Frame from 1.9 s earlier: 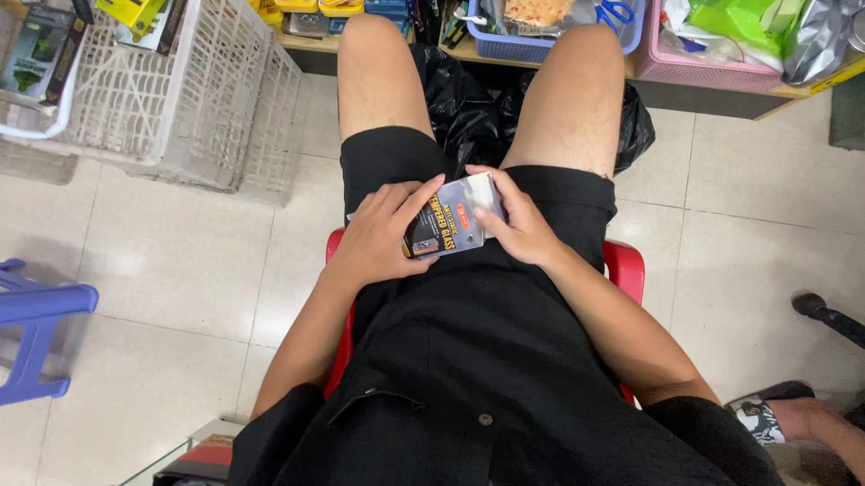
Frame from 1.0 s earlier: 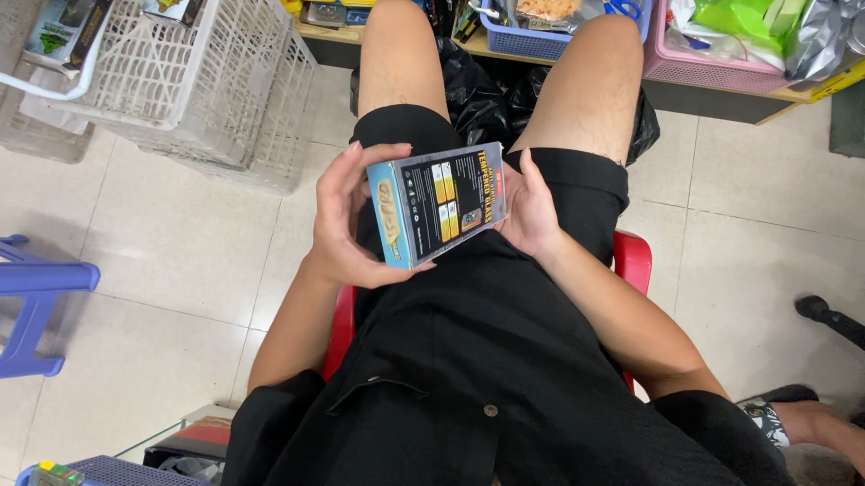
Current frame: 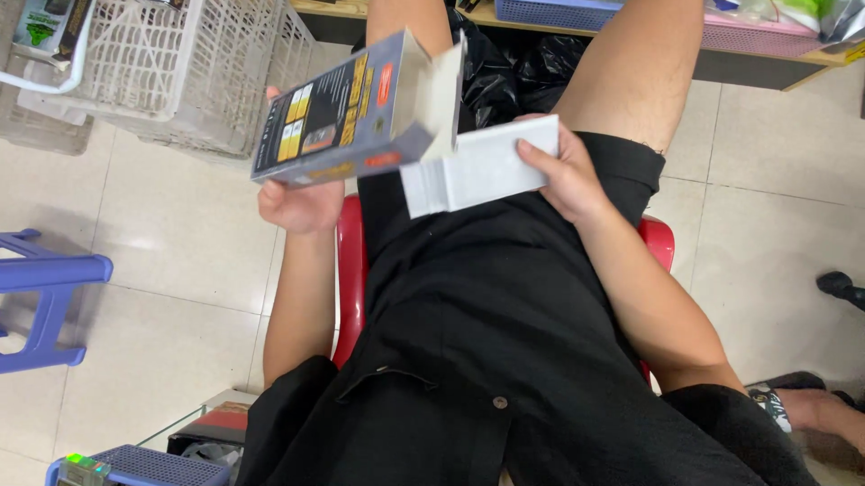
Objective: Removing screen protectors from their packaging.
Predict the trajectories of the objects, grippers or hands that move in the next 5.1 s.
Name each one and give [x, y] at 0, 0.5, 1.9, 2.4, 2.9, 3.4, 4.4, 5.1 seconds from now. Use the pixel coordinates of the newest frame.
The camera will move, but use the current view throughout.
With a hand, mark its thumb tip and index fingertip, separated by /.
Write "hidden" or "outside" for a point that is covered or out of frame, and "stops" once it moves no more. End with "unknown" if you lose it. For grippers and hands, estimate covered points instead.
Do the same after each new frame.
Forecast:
tempered glass retail box: [349, 115] [409, 132] [414, 157] [358, 157] stops
stack of white-sleeved screen protectors: [481, 165] [444, 207] [445, 224] [380, 216] stops
white paper sleeve: hidden hidden [461, 205] [480, 216] [479, 224] [482, 245] [475, 205] [419, 149]
black printed glass screen protector: hidden hidden hidden hidden hidden hidden [523, 211] [461, 119]
left hand: [269, 181]/[275, 90] [379, 182]/[336, 101] [406, 203]/[400, 160] [465, 266]/[516, 189] [488, 268]/[531, 190] [493, 290]/[526, 216] [479, 235]/[547, 206] [405, 115]/[505, 96]
right hand: [521, 144]/[517, 124] [476, 188]/[484, 153] [499, 171]/[492, 174] [507, 197]/[536, 168] [536, 205]/[546, 191] [522, 235]/[533, 217] [588, 146]/[598, 126] [433, 280]/[412, 229]

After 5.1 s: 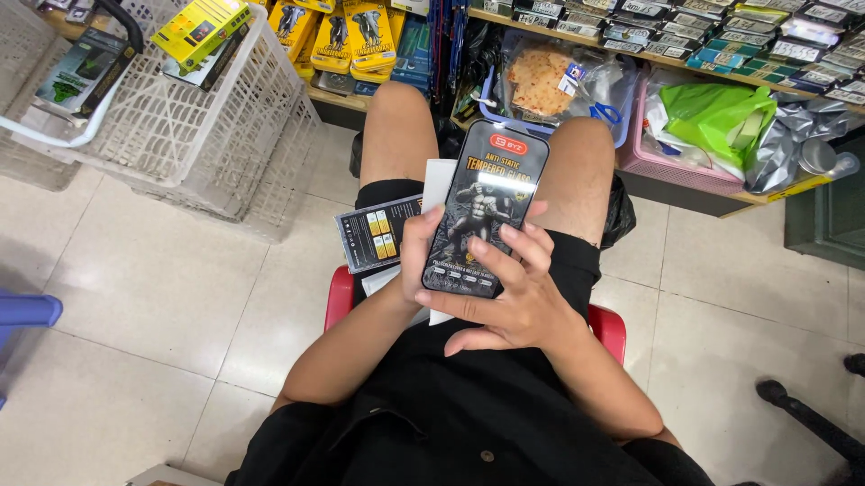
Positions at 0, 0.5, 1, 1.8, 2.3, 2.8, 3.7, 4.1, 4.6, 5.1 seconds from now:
tempered glass retail box: [388, 232] [388, 232] [388, 232] [388, 232] [388, 232] [388, 232] [388, 232] [393, 221] [417, 205] [426, 182]
white paper sleeve: [443, 229] [448, 227] [460, 238] [492, 258] [491, 245] [492, 242] [495, 229] [579, 184] [539, 169] [542, 197]
black printed glass screen protector: [485, 209] [489, 196] [500, 212] [538, 243] [668, 226] [616, 236] hidden hidden hidden hidden
left hand: [437, 199]/[523, 194] [438, 196]/[492, 201] [451, 209]/[504, 210] [495, 241]/[531, 288] [483, 238]/[499, 222] [483, 243]/[489, 222] [489, 232]/[487, 213] [456, 234]/[461, 186] [452, 229]/[459, 150] [461, 212]/[468, 135]
right hand: [442, 353]/[430, 302] [463, 341]/[447, 272] [504, 339]/[463, 261] [653, 212]/[592, 150] [689, 224]/[740, 209] [666, 237]/[715, 216] [511, 245]/[532, 211] [611, 186]/[634, 177] [578, 189]/[609, 191] [584, 209]/[620, 204]

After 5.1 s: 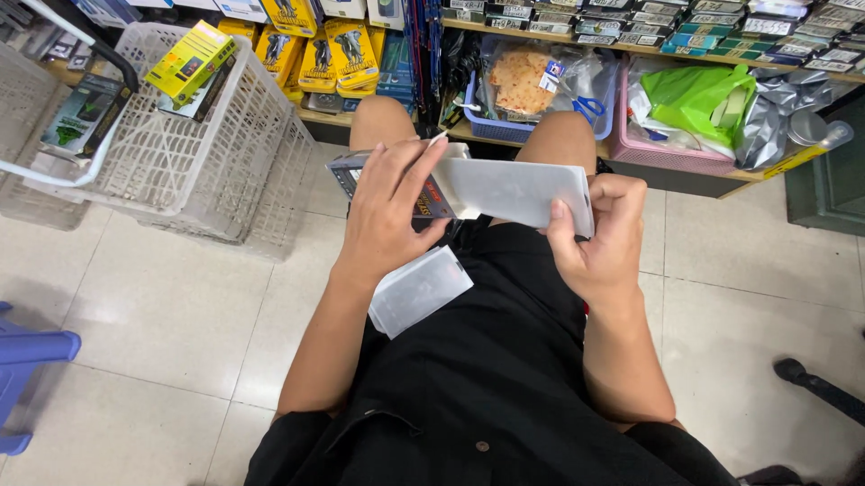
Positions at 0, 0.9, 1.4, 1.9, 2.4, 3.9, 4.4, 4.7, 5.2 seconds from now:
tempered glass retail box: [395, 185] [376, 216] [358, 241] stops
white paper sleeve: hidden [421, 275] [464, 239] [487, 274] [473, 267] [404, 222] [419, 224] [421, 225] [436, 226]
black printed glass screen protector: hidden hidden hidden hidden hidden [446, 217] [455, 219] [456, 222] [467, 229]
left hand: [443, 215]/[437, 140] [417, 234]/[409, 162] [462, 215]/[460, 178] [489, 288]/[518, 246] [488, 296]/[506, 246] [393, 211]/[478, 182] [413, 212]/[463, 206] [415, 212]/[462, 203] [425, 217]/[476, 219]
right hand: [557, 201]/[589, 192] [444, 272]/[451, 253] [503, 218]/[495, 205] [517, 232]/[531, 226] [512, 263]/[509, 255] [431, 350]/[412, 307] [450, 351]/[421, 289] [461, 332]/[425, 275] [489, 311]/[436, 252]

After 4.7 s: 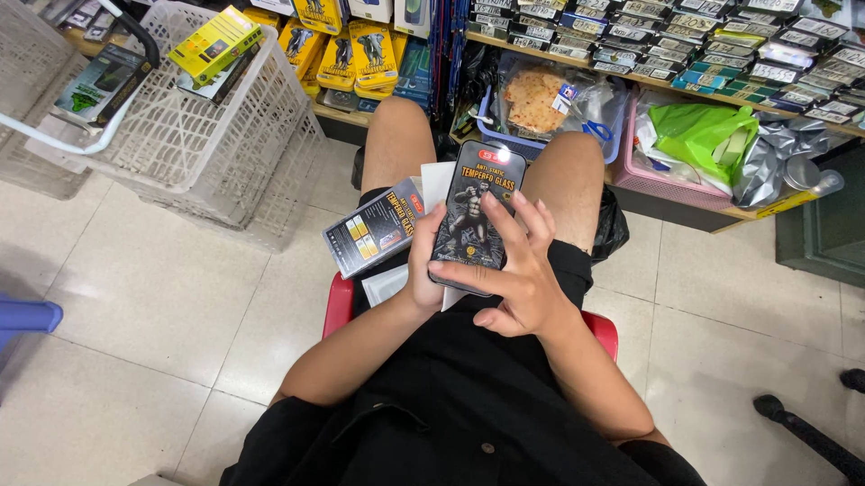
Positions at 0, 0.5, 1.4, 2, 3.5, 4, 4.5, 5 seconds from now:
tempered glass retail box: [380, 228] [380, 228] [380, 228] [380, 228] [380, 228] [380, 228] [400, 216] [430, 162]
white paper sleeve: [441, 219] [454, 222] [498, 269] [499, 262] [489, 239] [496, 235] [534, 188] [538, 209]
black printed glass screen protector: [477, 217] [487, 226] [527, 288] [534, 267] [538, 209] [503, 231] hidden hidden
left hand: [436, 205]/[482, 201] [444, 212]/[493, 219] [481, 277]/[543, 331] [498, 259]/[528, 237] [492, 240]/[492, 221] [492, 236]/[491, 209] [429, 241]/[422, 182] [459, 202]/[462, 132]
right hand: [475, 323]/[443, 266] [506, 304]/[456, 245] [611, 303]/[545, 214] [562, 259]/[568, 248] [552, 230]/[605, 197] [516, 235]/[547, 183] [574, 189]/[595, 183] [590, 219]/[625, 218]

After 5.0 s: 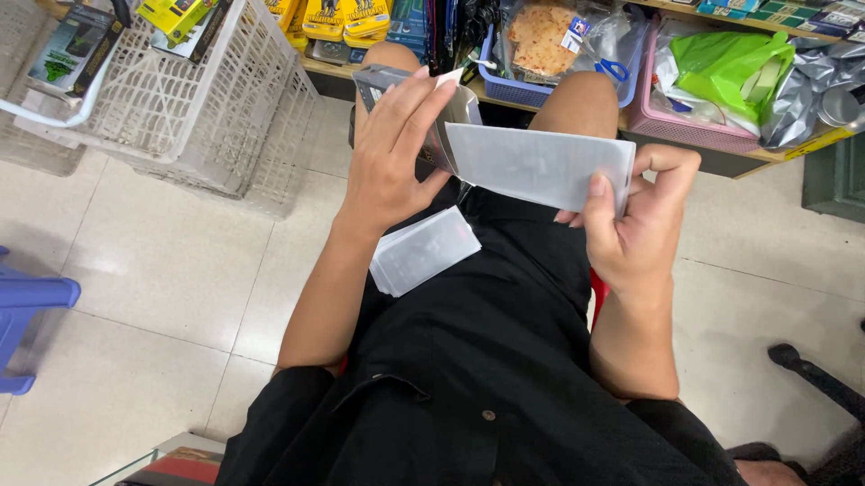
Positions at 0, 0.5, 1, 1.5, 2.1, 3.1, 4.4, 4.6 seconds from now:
tempered glass retail box: [412, 121] [429, 138] [382, 178] [389, 191] [375, 202] stops
white paper sleeve: [538, 167] [472, 138] hidden hidden hidden hidden hidden hidden
white paper sleeve: hidden hidden [432, 245] [494, 203] [468, 251] [483, 248] [455, 210] [435, 191]
black printed glass screen protector: hidden hidden hidden hidden hidden [518, 240] [501, 183] [472, 156]
left hand: [450, 165]/[446, 84] [458, 181]/[467, 98] [428, 202]/[418, 120] [446, 205]/[442, 135] [437, 271]/[539, 232] [477, 283]/[538, 229] [464, 209]/[540, 183] [428, 164]/[501, 172]
right hand: [596, 176]/[635, 173] [569, 153]/[566, 134] [460, 236]/[465, 221] [524, 176]/[518, 167] [523, 217]/[533, 200] [525, 233]/[536, 223] [575, 213]/[585, 157] [482, 269]/[476, 222]

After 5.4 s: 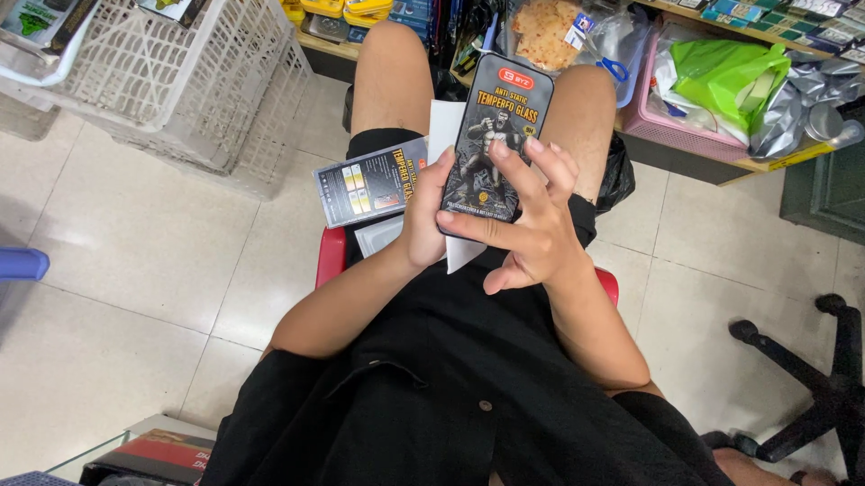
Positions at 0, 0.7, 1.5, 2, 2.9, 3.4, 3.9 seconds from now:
white paper sleeve: [450, 182] [472, 190] [511, 224] [495, 214] [493, 184] [495, 188] [500, 178]
black printed glass screen protector: [495, 146] [517, 166] [561, 212] [575, 213] [691, 184] [591, 172] [512, 175]
left hand: [443, 153]/[498, 153] [470, 164]/[521, 187] [520, 216]/[543, 271] [516, 216]/[535, 200] [501, 189]/[502, 156] [507, 196]/[505, 171] [504, 186]/[501, 163]
right hand: [484, 296]/[448, 214] [560, 246]/[493, 159] [669, 148]/[602, 94] [604, 210]/[620, 193] [752, 204]/[826, 193] [617, 174]/[702, 160] [528, 178]/[536, 143]

